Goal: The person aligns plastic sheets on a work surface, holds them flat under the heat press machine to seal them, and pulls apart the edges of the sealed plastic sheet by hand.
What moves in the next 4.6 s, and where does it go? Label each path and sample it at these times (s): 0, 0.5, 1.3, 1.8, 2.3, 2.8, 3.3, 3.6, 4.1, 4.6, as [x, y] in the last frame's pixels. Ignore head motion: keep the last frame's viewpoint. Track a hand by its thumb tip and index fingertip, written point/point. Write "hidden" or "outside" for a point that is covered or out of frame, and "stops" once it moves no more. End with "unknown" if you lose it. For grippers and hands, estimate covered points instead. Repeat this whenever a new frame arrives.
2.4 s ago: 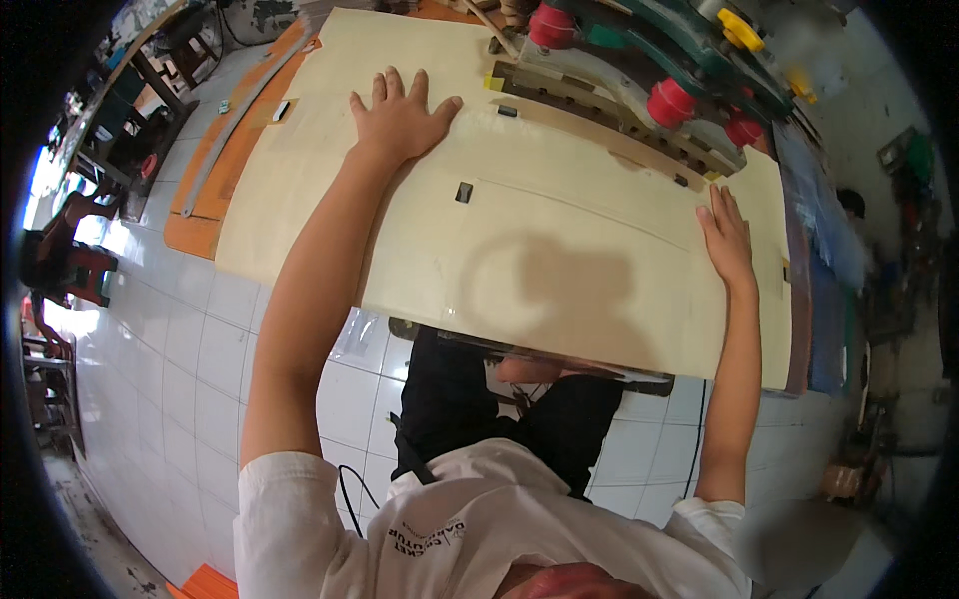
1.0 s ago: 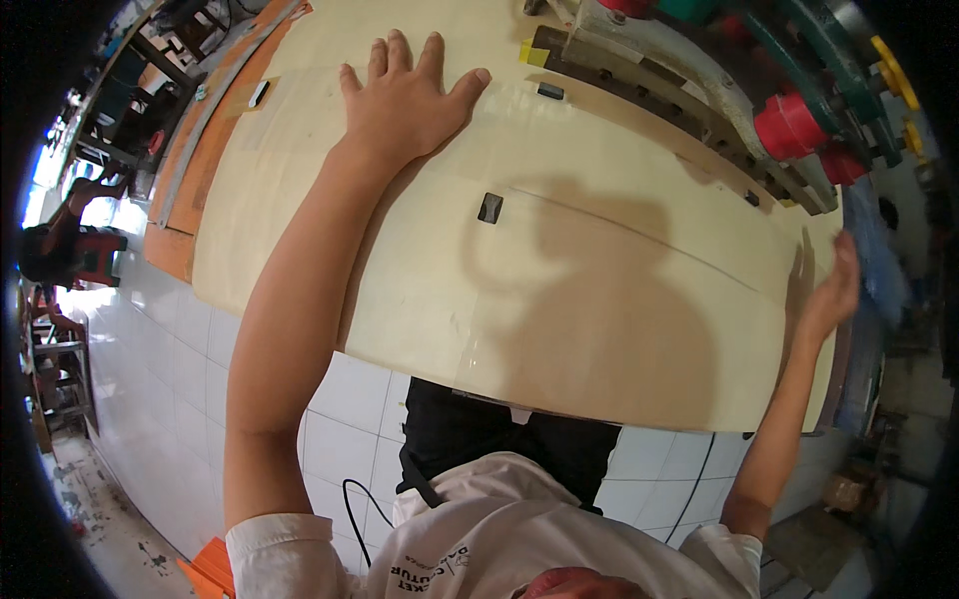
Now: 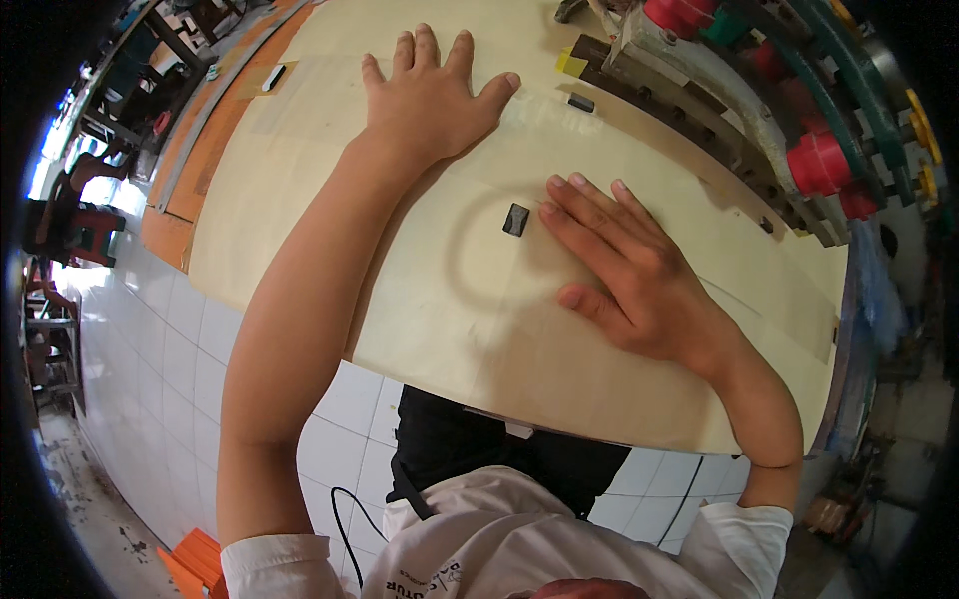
left hand: [505, 83]/[456, 33] [505, 84]/[457, 34] [510, 85]/[459, 35] [504, 84]/[455, 38] [499, 84]/[452, 37] [481, 83]/[439, 40] unknown
right hand: [562, 293]/[553, 209] [560, 298]/[553, 211] [564, 295]/[552, 214] [560, 293]/[552, 214] [764, 285]/[775, 268] [773, 257]/[789, 232] unknown

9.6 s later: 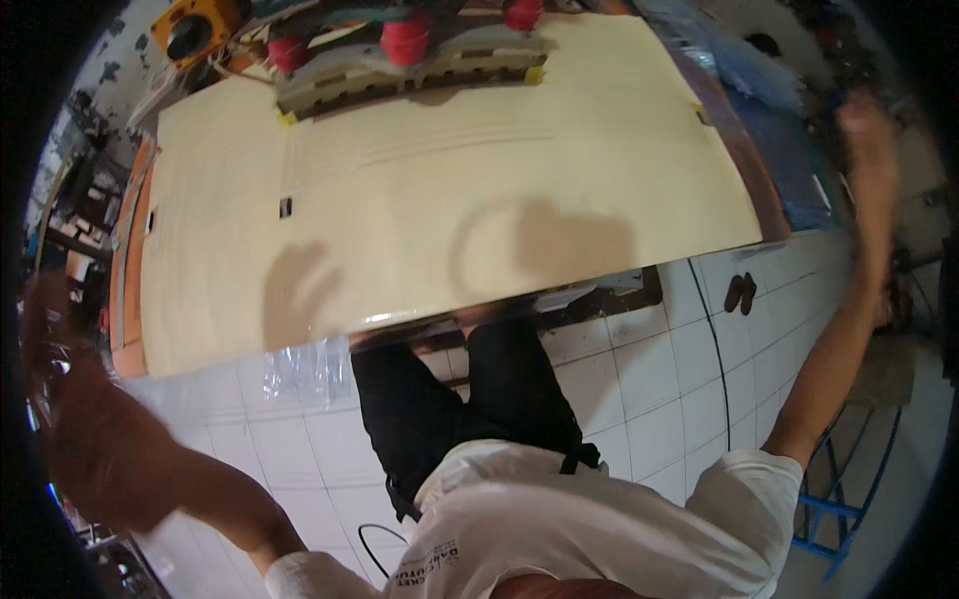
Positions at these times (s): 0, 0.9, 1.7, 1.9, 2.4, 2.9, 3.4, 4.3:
clear plastic sheet: hidden [783, 157] [790, 147] [785, 147] [806, 140] [811, 132] [851, 98] [648, 338]
left hand: [66, 366]/[87, 261] [240, 255]/[247, 234] [246, 252]/[251, 231] [244, 254]/[249, 234] [249, 249]/[255, 231] [249, 248]/[254, 236] [249, 246]/[256, 234] [616, 465]/[614, 337]
right hand: [827, 139]/[825, 119] [799, 202]/[801, 199] [809, 181]/[811, 177] [811, 176]/[815, 179] [859, 151]/[864, 151] [869, 137]/[870, 141] unknown

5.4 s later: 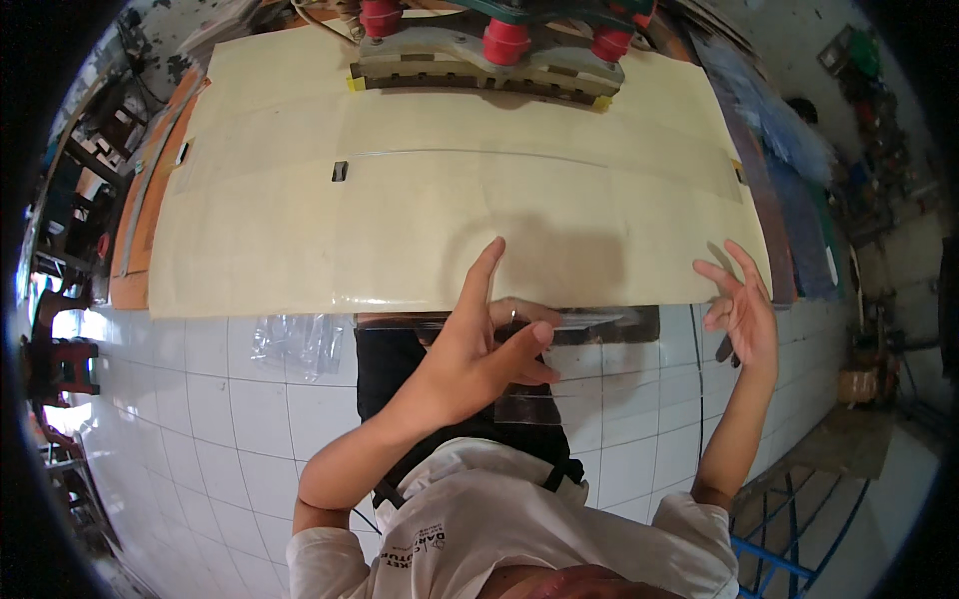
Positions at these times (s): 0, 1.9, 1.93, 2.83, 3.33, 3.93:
clear plastic sheet: [607, 341] [504, 269] [504, 265] [480, 230] [472, 214] [476, 206]
left hand: [537, 325]/[499, 247] [391, 171]/[375, 155] [392, 169]/[377, 154] [365, 128]/[359, 123] [369, 121]/[358, 116] [370, 131]/[338, 117]
right hand: [757, 267]/[721, 245] [645, 217]/[647, 179] [645, 215]/[645, 180] [620, 162]/[615, 150] [605, 141]/[595, 137] [615, 149]/[611, 144]

